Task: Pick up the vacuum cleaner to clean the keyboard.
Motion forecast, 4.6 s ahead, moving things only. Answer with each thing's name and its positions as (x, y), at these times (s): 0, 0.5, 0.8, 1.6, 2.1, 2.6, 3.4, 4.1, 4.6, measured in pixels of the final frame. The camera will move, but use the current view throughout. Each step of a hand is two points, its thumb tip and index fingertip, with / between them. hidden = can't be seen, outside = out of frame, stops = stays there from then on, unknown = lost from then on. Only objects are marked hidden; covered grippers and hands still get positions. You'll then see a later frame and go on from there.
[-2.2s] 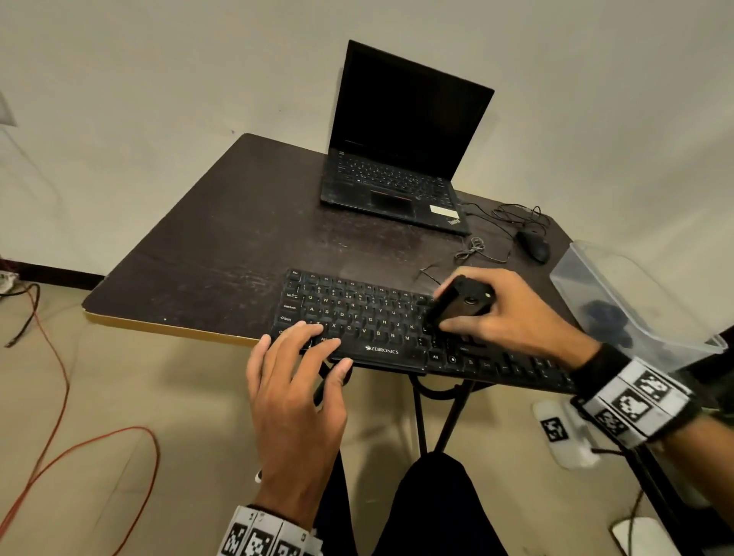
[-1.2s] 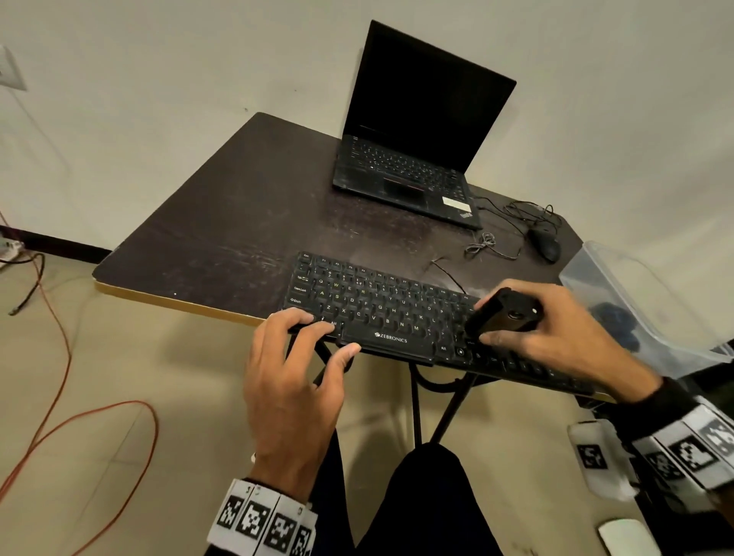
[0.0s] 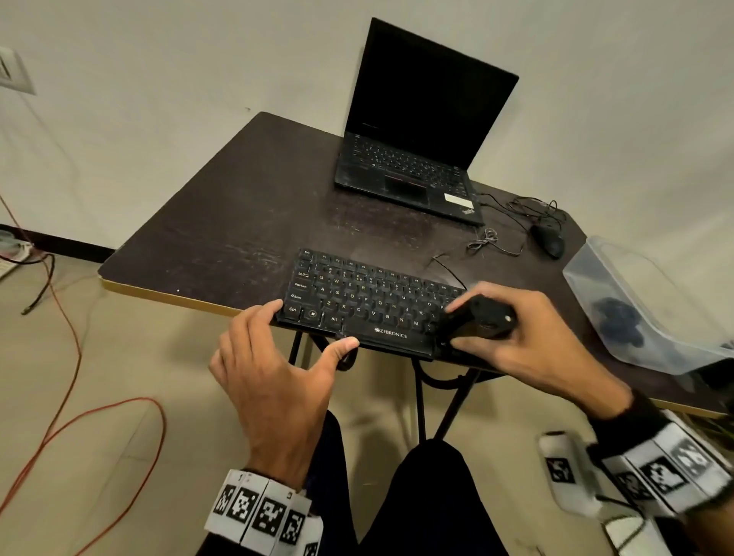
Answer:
black boxy handheld vacuum cleaner: (478, 320) (316, 308) (495, 349) (558, 368) (615, 368) (622, 358) (570, 330) (511, 310) (524, 304)
left hand: (355, 339)/(281, 311) (329, 345)/(282, 314) (354, 341)/(278, 309) (416, 361)/(416, 338) (416, 373)/(415, 339) (418, 379)/(416, 339) stops
right hand: (452, 345)/(449, 315) (325, 329)/(310, 311) (480, 371)/(473, 342) (533, 385)/(536, 356) (577, 381)/(588, 352) (585, 373)/(595, 346) (543, 345)/(546, 320) (493, 330)/(497, 304) (503, 324)/(509, 299)

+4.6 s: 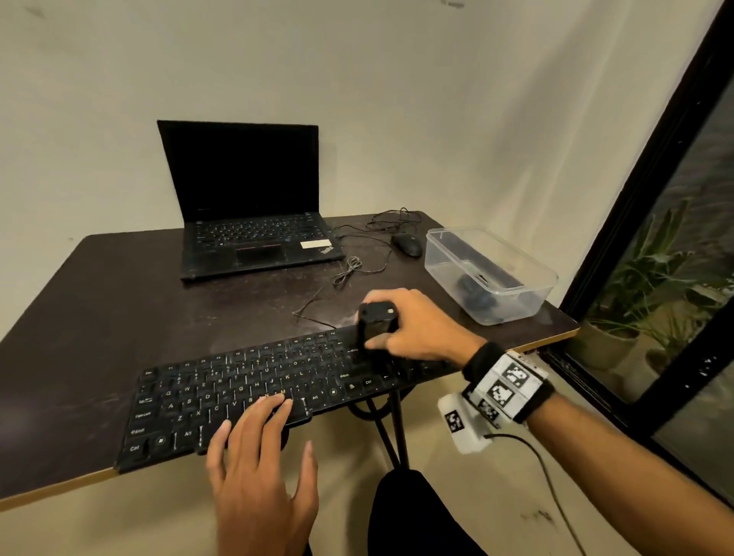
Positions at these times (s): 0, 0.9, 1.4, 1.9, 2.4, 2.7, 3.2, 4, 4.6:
black boxy handheld vacuum cleaner: (376, 323) (423, 298) (351, 309) (419, 291) (391, 299) (424, 291) (429, 296) (240, 332) (446, 293)
right hand: (368, 349)/(362, 325) (411, 322)/(409, 300) (346, 334)/(340, 314) (410, 313)/(406, 294) (383, 325)/(377, 304) (411, 316)/(408, 295) (414, 317)/(415, 298) (238, 358)/(232, 334) (438, 315)/(433, 288)

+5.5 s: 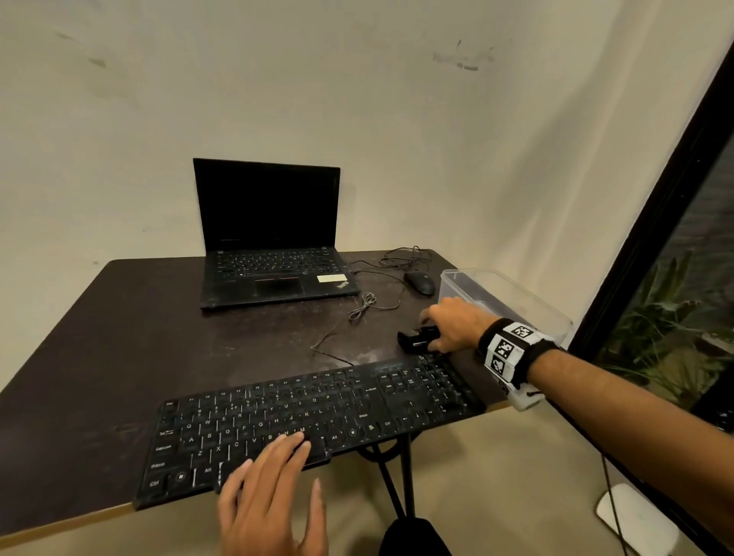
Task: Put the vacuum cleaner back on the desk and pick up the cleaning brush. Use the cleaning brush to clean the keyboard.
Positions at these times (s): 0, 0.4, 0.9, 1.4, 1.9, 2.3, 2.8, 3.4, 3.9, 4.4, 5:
small dark cleaning brush: (489, 334) (489, 334) (493, 331) (411, 292) (234, 458) (258, 427) (195, 450) (171, 479) (172, 475) (170, 471) (173, 489)
left hand: (321, 484)/(316, 451) (321, 491)/(314, 453) (323, 494)/(313, 453) (323, 491)/(319, 456) (219, 480)/(183, 436) (233, 493)/(172, 428) (224, 487)/(146, 446) (183, 494)/(148, 442) (182, 491)/(153, 442) (188, 489)/(154, 442) (176, 493)/(152, 441)
right hand: (430, 344)/(427, 323) (486, 289)/(486, 288) (486, 334)/(480, 324) (413, 312)/(403, 262) (214, 471)/(226, 453) (262, 450)/(257, 412) (198, 462)/(189, 453) (149, 489)/(148, 480) (151, 492)/(142, 482) (153, 482)/(141, 482) (151, 509)/(138, 512)

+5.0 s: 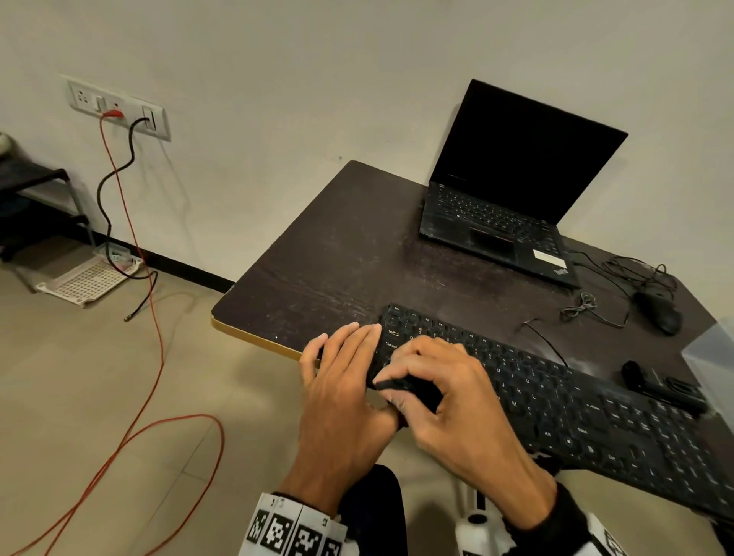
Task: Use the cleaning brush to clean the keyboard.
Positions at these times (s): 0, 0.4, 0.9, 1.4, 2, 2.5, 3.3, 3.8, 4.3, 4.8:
small dark cleaning brush: (409, 389) (442, 373) (425, 364) (421, 355) (418, 351) (427, 334) (412, 346) (419, 318) (411, 322) (415, 324)
left hand: (393, 389)/(381, 333) (424, 398)/(379, 335) (417, 391)/(380, 333) (425, 395)/(381, 334) (425, 399)/(379, 334) (432, 400)/(382, 335) (431, 405)/(383, 333) (435, 402)/(387, 334) stops
right hand: (383, 392)/(376, 389) (416, 377)/(411, 371) (398, 367)/(393, 363) (396, 360)/(390, 354) (397, 355)/(392, 351) (403, 334)/(399, 330) (392, 359)/(390, 353) (401, 328)/(399, 321) (397, 333)/(394, 328) (397, 337)/(393, 332)

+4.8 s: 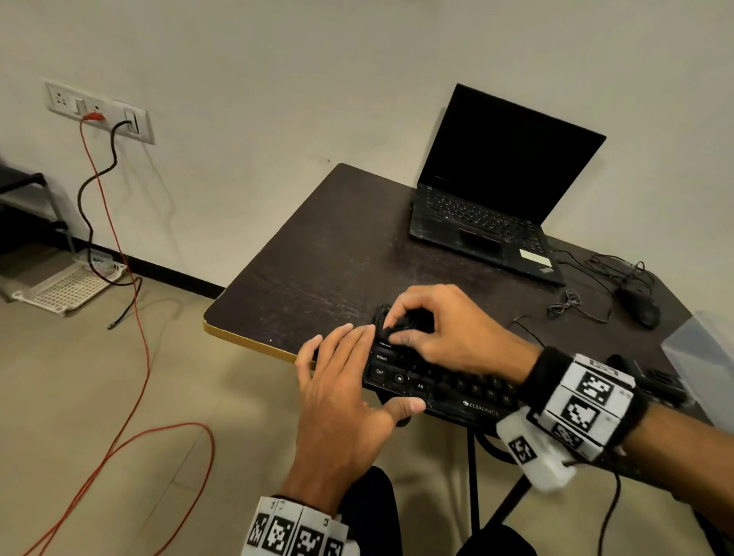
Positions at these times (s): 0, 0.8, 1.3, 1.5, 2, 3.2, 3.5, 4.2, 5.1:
small dark cleaning brush: (408, 324) (405, 316) (408, 301) (410, 301) (412, 352) (435, 390) (441, 387) (438, 371) (429, 361)
left hand: (429, 397)/(377, 334) (429, 400)/(377, 334) (430, 400)/(379, 334) (429, 402)/(377, 335) (414, 396)/(377, 335) (423, 398)/(375, 337) stops
right hand: (391, 338)/(387, 333) (387, 331)/(384, 326) (388, 315)/(387, 312) (390, 314)/(390, 312) (392, 360)/(388, 354) (413, 393)/(407, 391) (420, 386)/(415, 382) (419, 373)/(414, 369) (411, 360)/(407, 356)

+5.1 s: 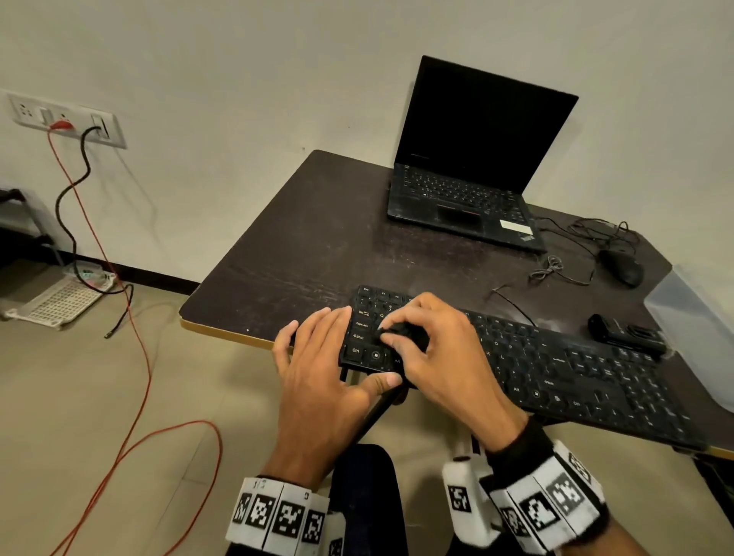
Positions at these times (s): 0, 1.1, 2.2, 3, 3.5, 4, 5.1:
small dark cleaning brush: (405, 335) (415, 314) (407, 307) (393, 299) (425, 337) (449, 366) (430, 359)
right hand: (388, 336)/(383, 332) (395, 313)/(391, 310) (384, 305)/(380, 303) (385, 303)/(372, 294) (415, 340)/(398, 329) (429, 365)/(420, 358) (415, 359)/(401, 355)

